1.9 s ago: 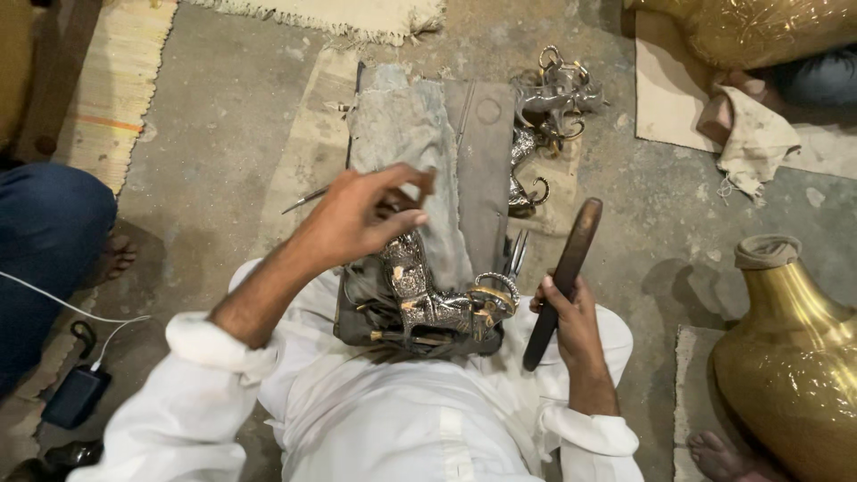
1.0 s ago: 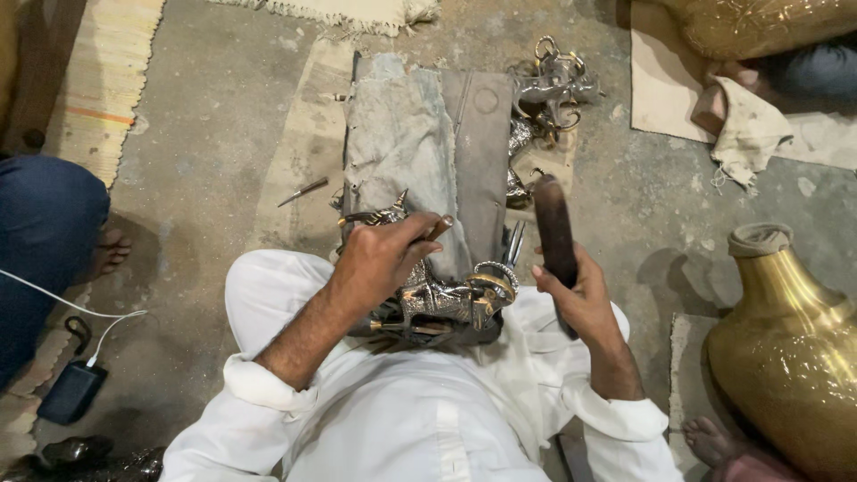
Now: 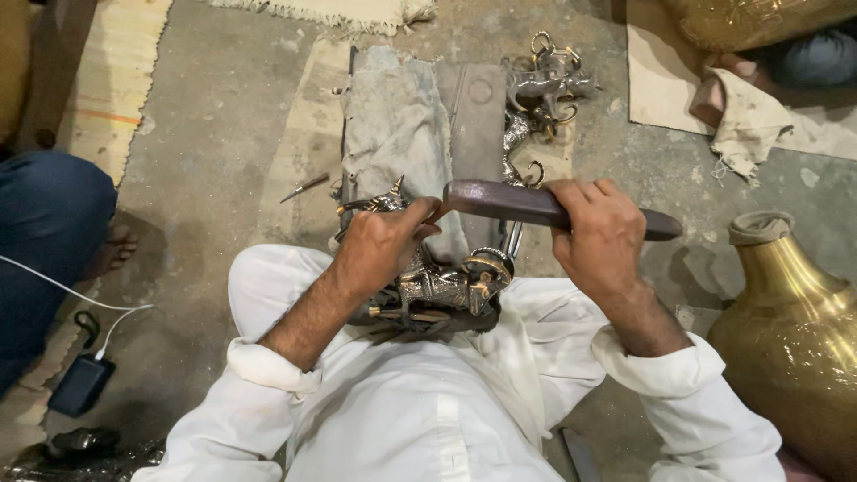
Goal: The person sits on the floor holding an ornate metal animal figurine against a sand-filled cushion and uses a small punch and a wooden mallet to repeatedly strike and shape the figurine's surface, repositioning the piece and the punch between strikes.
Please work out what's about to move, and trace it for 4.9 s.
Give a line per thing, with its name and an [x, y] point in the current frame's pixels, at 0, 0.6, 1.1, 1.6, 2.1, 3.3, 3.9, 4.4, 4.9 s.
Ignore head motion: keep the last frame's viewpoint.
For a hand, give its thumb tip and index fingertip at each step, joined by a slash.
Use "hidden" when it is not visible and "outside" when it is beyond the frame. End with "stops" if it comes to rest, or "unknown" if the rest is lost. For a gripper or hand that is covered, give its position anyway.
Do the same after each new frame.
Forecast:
dark wooden mallet stick: [560, 210] [562, 211] [570, 213] [572, 220] [568, 212] [578, 225] [574, 225] [585, 205] [581, 214]
small metal punch: [433, 216] [443, 220] [440, 221] [447, 224] [441, 221] [450, 229] [441, 230] [447, 228] [448, 231]
left hand: [426, 228]/[432, 204] [431, 233]/[437, 212] [434, 233]/[439, 215] [433, 241]/[450, 211] [440, 240]/[443, 212] [439, 246]/[452, 217] stops
right hand: [555, 214]/[553, 184] [560, 226]/[558, 199] [567, 219]/[561, 191] [566, 227]/[571, 202] [571, 222]/[568, 195] [568, 233]/[570, 212] [570, 232]/[572, 208] [570, 222]/[570, 193] [571, 230]/[571, 209]

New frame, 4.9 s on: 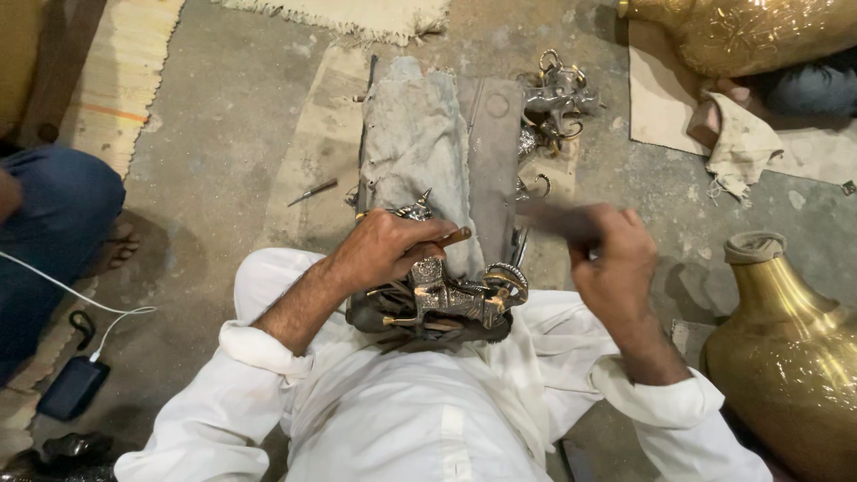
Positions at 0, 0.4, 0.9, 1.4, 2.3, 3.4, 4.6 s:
dark wooden mallet stick: [581, 228] [576, 228] [568, 204] [578, 228] [573, 211] [597, 219] [548, 287]
small metal punch: [450, 240] [433, 239] [441, 236] [443, 241] [440, 242] [440, 252] [439, 213]
left hand: [438, 255]/[453, 229] [432, 253]/[442, 226] [433, 252]/[445, 227] [435, 257]/[446, 231] [421, 256]/[442, 231] [419, 262]/[441, 239] [443, 231]/[438, 201]
right hand: [571, 243]/[572, 222] [567, 233]/[572, 210] [569, 226]/[557, 196] [567, 233]/[568, 208] [574, 231]/[562, 205] [572, 232]/[573, 205] [523, 294]/[525, 277]

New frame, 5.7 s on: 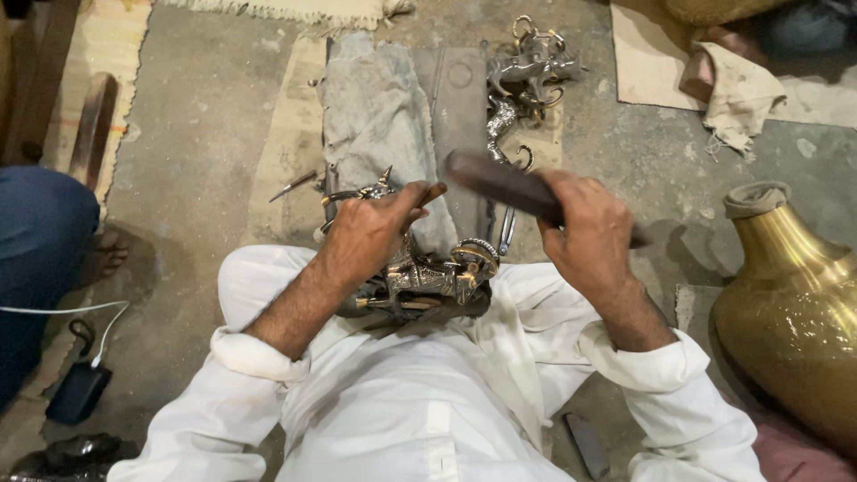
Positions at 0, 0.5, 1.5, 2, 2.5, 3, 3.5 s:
dark wooden mallet stick: [545, 199] [548, 209] [561, 197] [561, 213] [556, 205] [565, 223] [523, 359]
small metal punch: [427, 198] [430, 199] [440, 201] [442, 205] [440, 209] [416, 204] [320, 238]
left hand: [418, 211]/[422, 187] [421, 213]/[428, 190] [424, 218]/[436, 193] [418, 222]/[441, 193] [424, 225]/[442, 194] [421, 215]/[425, 193] [319, 236]/[325, 230]
right hand: [544, 214]/[540, 173] [550, 219]/[547, 184] [553, 211]/[567, 184] [559, 220]/[555, 195] [558, 214]/[562, 184] [568, 234]/[565, 207] [538, 309]/[535, 298]

